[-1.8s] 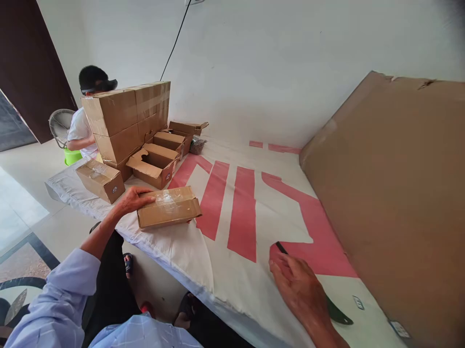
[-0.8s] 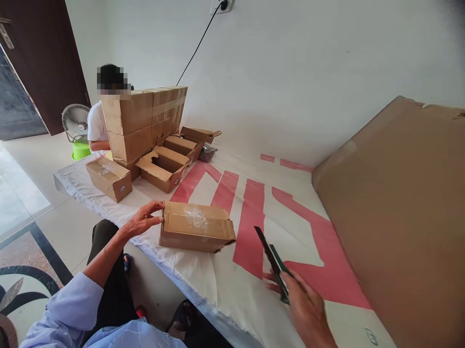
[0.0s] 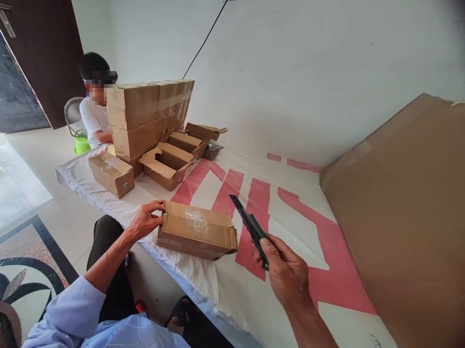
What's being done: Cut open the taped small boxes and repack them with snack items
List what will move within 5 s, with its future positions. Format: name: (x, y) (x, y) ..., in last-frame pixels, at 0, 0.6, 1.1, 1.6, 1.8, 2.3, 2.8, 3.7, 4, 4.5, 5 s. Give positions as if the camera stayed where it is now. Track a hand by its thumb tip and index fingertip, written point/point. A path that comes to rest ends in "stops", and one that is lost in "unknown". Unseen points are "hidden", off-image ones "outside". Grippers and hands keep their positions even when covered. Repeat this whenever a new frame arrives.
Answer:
small cardboard box: (196, 231) (191, 233) (194, 232) (196, 232) (198, 231) (197, 232) (198, 233) (200, 231) (199, 230) (199, 228) (186, 234)
green-handled knife: (254, 230) (200, 218) (197, 211) (207, 213) (217, 217) (218, 219) (237, 227) (267, 228) (255, 221) (283, 281) (286, 285)
left hand: (166, 221)/(169, 215) (166, 224)/(176, 212) (165, 222)/(175, 210) (167, 218)/(177, 209) (167, 218)/(178, 209) (166, 217)/(176, 209) (167, 217)/(178, 211) (173, 218)/(181, 199) (171, 218)/(180, 199) (170, 216)/(178, 200) (158, 237)/(164, 195)
right hand: (255, 237)/(247, 237) (206, 220)/(199, 219) (201, 211)/(200, 221) (215, 214)/(209, 220) (219, 216)/(210, 220) (221, 220)/(208, 220) (239, 227)/(223, 224) (262, 228)/(245, 227) (252, 222)/(240, 224) (281, 287)/(279, 280) (216, 253)/(216, 219)

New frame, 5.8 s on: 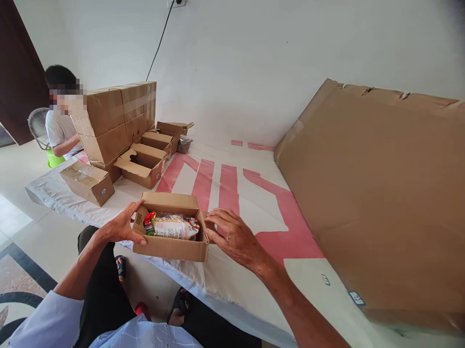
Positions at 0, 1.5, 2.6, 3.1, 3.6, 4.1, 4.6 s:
small cardboard box: (171, 235) (169, 233) (170, 235) (171, 233) (169, 233) (177, 241) (214, 262)
red and clear rice cracker pack: (171, 227) (160, 225) (166, 224) (164, 220) (164, 222) (177, 220) (192, 198)
small open cardboard box: (141, 165) (141, 165) (142, 163) (148, 156) stops
left hand: (147, 242)/(145, 199) (148, 246)/(144, 200) (154, 172)/(153, 174) (159, 168)/(153, 169) (150, 243)/(151, 198) (153, 239)/(154, 195) (153, 218)/(156, 183)
right hand: (208, 227)/(203, 224) (179, 224)/(168, 214) (181, 234)/(169, 217) (182, 234)/(171, 216) (180, 230)/(173, 214) (194, 215)/(194, 203) (214, 185)/(214, 175)

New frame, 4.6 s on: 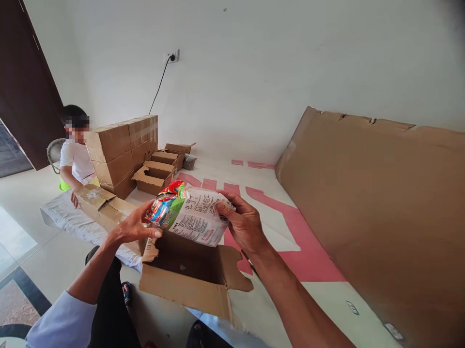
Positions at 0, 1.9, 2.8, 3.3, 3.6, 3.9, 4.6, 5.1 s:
small cardboard box: (189, 268) (189, 268) (189, 268) (189, 268) (189, 268) (189, 268) (224, 248) (164, 213)
red and clear rice cracker pack: (190, 213) (193, 217) (194, 185) (200, 188) (199, 186) (201, 187) (255, 186) (187, 196)
small taped cardboard box: (122, 217) (122, 217) (122, 217) (145, 235) (132, 237) (126, 239) (133, 236) (133, 236)
left hand: (160, 234)/(162, 202) (175, 205)/(180, 199) (183, 186)/(185, 190) (163, 210)/(156, 218) (145, 214)/(136, 222) (141, 213)/(135, 220) (184, 244)/(183, 250) (135, 212)/(137, 218)
right hand: (214, 203)/(214, 194) (199, 214)/(193, 190) (209, 195)/(203, 193) (209, 201)/(208, 195) (210, 201)/(207, 196) (213, 201)/(211, 195) (254, 203)/(260, 197) (182, 201)/(183, 200)

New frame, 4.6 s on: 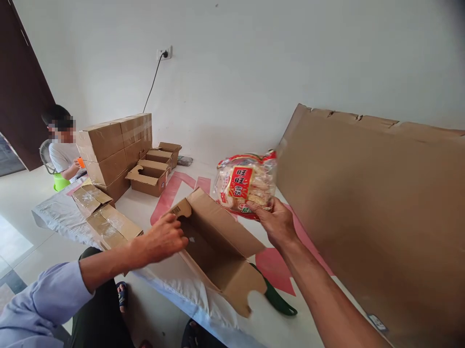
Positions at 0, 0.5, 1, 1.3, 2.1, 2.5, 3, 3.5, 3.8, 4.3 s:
small cardboard box: (214, 247) (156, 214) (145, 201) (145, 204) (150, 190) (153, 182) stops
red and clear rice cracker pack: (246, 185) (180, 195) hidden hidden hidden hidden hidden hidden hidden hidden
left hand: (176, 244)/(175, 250) (127, 212)/(130, 219) (125, 208)/(127, 209) (132, 217)/(135, 213) (141, 192)/(142, 192) (148, 185)/(148, 184) (141, 189)/(145, 178) (150, 200)/(155, 191) (160, 196)/(159, 190) unknown
right hand: (244, 202)/(250, 195) (175, 201)/(176, 199) unknown

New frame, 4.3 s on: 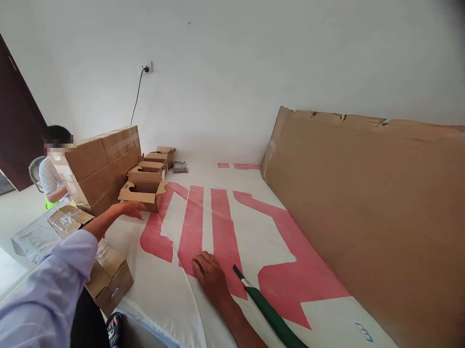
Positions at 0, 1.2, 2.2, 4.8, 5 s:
small taped cardboard box: (108, 276) (174, 277) (168, 274) hidden hidden
right hand: (197, 261)/(193, 266) (206, 271)/(203, 267) (203, 252)/(203, 246) (176, 165)/(177, 163) (185, 180)/(186, 178)

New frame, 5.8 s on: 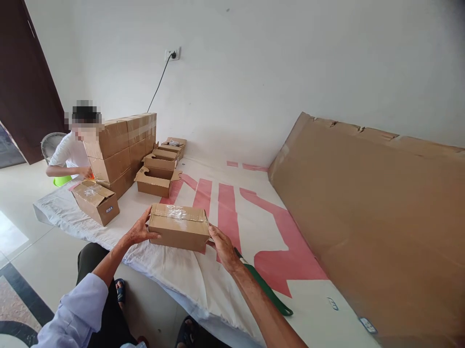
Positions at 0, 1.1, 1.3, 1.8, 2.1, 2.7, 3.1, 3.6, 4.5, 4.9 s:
green-handled knife: (266, 289) (266, 289) (266, 289) (266, 289) (266, 289) (266, 289) (248, 262) (260, 282) stops
left hand: (162, 237)/(156, 204) (158, 223)/(158, 214) (160, 229)/(157, 218) (155, 232)/(153, 221) (155, 231)/(153, 220) (155, 231)/(151, 220) (151, 220)/(150, 215) (146, 224)/(150, 217) (151, 221)/(149, 222) (149, 221)/(152, 225)
right hand: (210, 225)/(198, 220) (202, 237)/(202, 225) (203, 237)/(202, 226) (200, 242)/(199, 234) (199, 244)/(199, 236) (206, 239)/(200, 235) (230, 250)/(234, 249) (197, 233)/(201, 222) stops

